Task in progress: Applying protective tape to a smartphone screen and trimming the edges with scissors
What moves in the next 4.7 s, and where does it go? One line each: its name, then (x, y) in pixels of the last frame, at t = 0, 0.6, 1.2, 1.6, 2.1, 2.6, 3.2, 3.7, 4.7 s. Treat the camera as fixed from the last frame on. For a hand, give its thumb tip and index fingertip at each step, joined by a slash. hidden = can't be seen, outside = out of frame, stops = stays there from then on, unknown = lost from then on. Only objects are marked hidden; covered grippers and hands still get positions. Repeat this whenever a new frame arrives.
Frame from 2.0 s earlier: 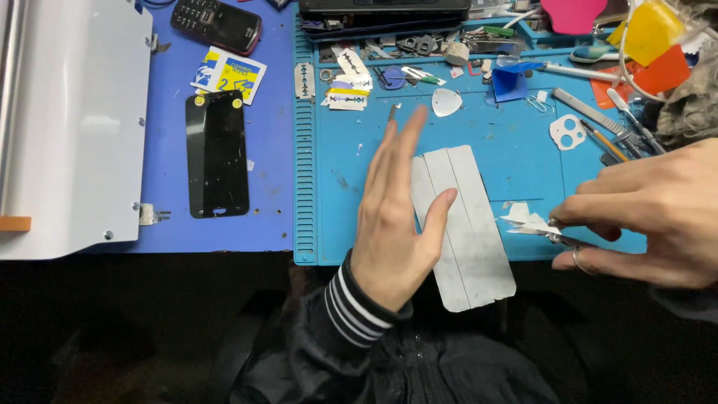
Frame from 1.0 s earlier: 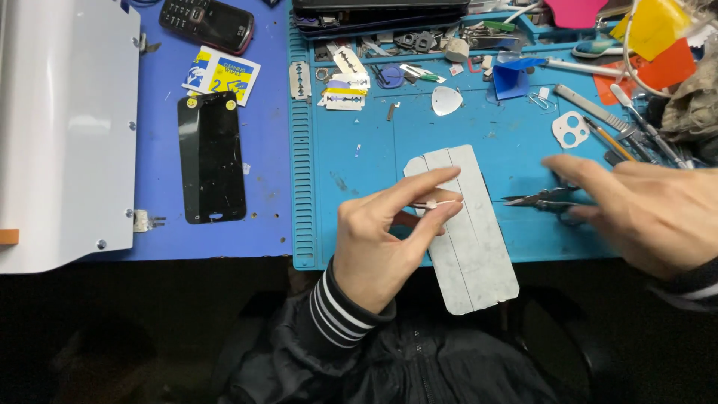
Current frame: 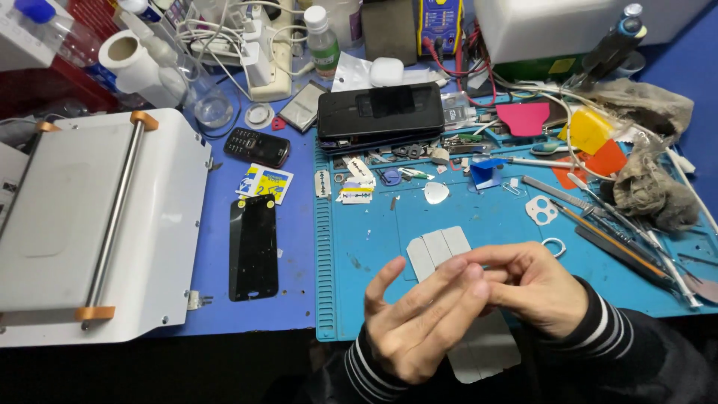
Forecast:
left hand: (464, 307)/(480, 281) (450, 313)/(474, 286) (479, 314)/(469, 312) (465, 323)/(483, 321) (481, 332)/(495, 306) (485, 339)/(494, 326) (462, 320)/(466, 280) (443, 282)/(450, 261) (397, 263)/(407, 234)
right hand: (476, 289)/(453, 264) (473, 297)/(464, 288) (482, 312)/(473, 305) (478, 323)/(465, 290) (481, 314)/(473, 286) (481, 350)/(454, 287) (519, 307)/(503, 315) outside outside

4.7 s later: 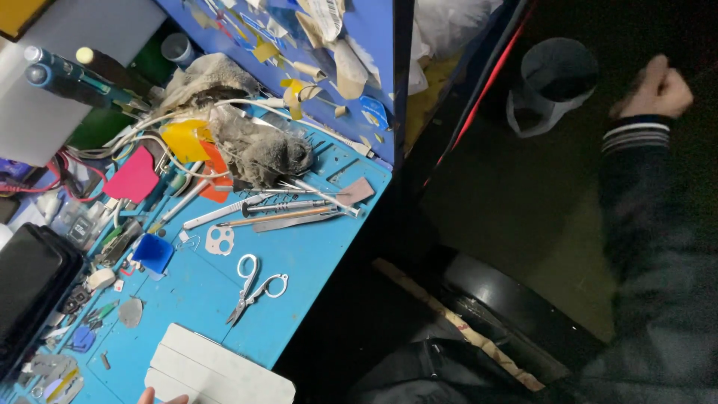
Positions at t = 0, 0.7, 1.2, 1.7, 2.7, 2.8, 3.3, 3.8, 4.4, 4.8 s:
smartphone covered in white tape: (219, 376) (219, 376) (218, 398) (278, 388) outside outside (199, 394) outside outside outside
left hand: (180, 385)/(163, 357) outside/(211, 394) outside outside outside outside outside outside outside outside
right hand: (653, 63)/(630, 82) (505, 233)/(518, 227) (343, 315)/(338, 320) (294, 372)/(293, 364) (237, 297)/(215, 297) (241, 297)/(218, 300) (263, 302)/(240, 306) (273, 305)/(254, 306) (315, 168)/(307, 159) (257, 212)/(252, 203)

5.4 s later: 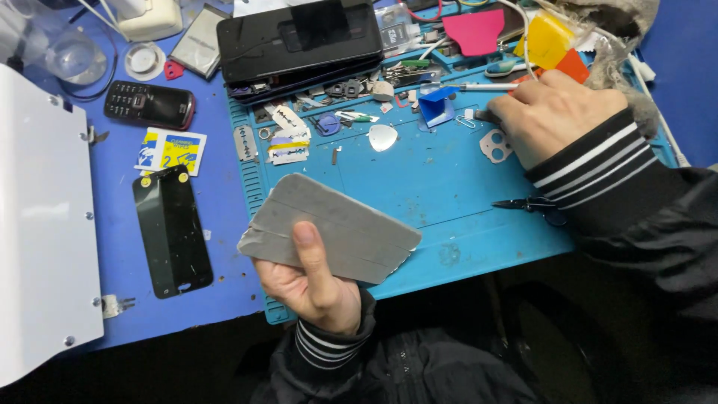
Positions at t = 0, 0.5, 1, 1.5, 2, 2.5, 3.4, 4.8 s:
smartphone covered in white tape: (329, 231) (331, 229) (336, 229) (374, 263) (412, 284) (397, 304) (392, 309) (398, 313)
metal scalpel: (489, 117) (633, 73) (582, 239) (532, 278) (524, 244) (477, 209) (478, 214) (486, 216)
left hand: (300, 228)/(281, 212) (302, 228)/(283, 212) (307, 225)/(285, 208) (343, 211)/(327, 227) (406, 215)/(384, 164) (401, 222)/(409, 215) (407, 233)/(411, 234) (421, 233)/(421, 243)
right hand: (508, 112)/(500, 100) (689, 72)/(690, 99) (612, 254)/(597, 238) (552, 319)/(528, 310) (541, 277)/(521, 251) (473, 205)/(468, 207) (475, 207)/(468, 203) (479, 207)/(477, 205)

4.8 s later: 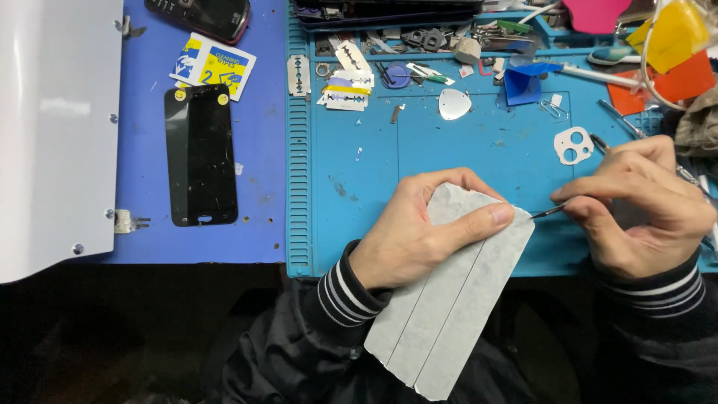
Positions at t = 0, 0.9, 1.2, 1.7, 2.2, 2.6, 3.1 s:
metal scalpel: (563, 206) (565, 225) (577, 200) (566, 204) (564, 207) (560, 211) (560, 202)
left hand: (507, 212)/(495, 221) (498, 203)/(489, 210) (496, 198)/(487, 210) (502, 201)/(487, 213) (501, 205)/(489, 215) (494, 201)/(484, 213) (492, 188)/(480, 203)
right hand: (567, 196)/(561, 192) (563, 211)/(566, 199) (572, 189)/(561, 181) (571, 197)/(564, 179) (567, 201)/(557, 188) (555, 209)/(544, 198) (569, 194)/(554, 190)

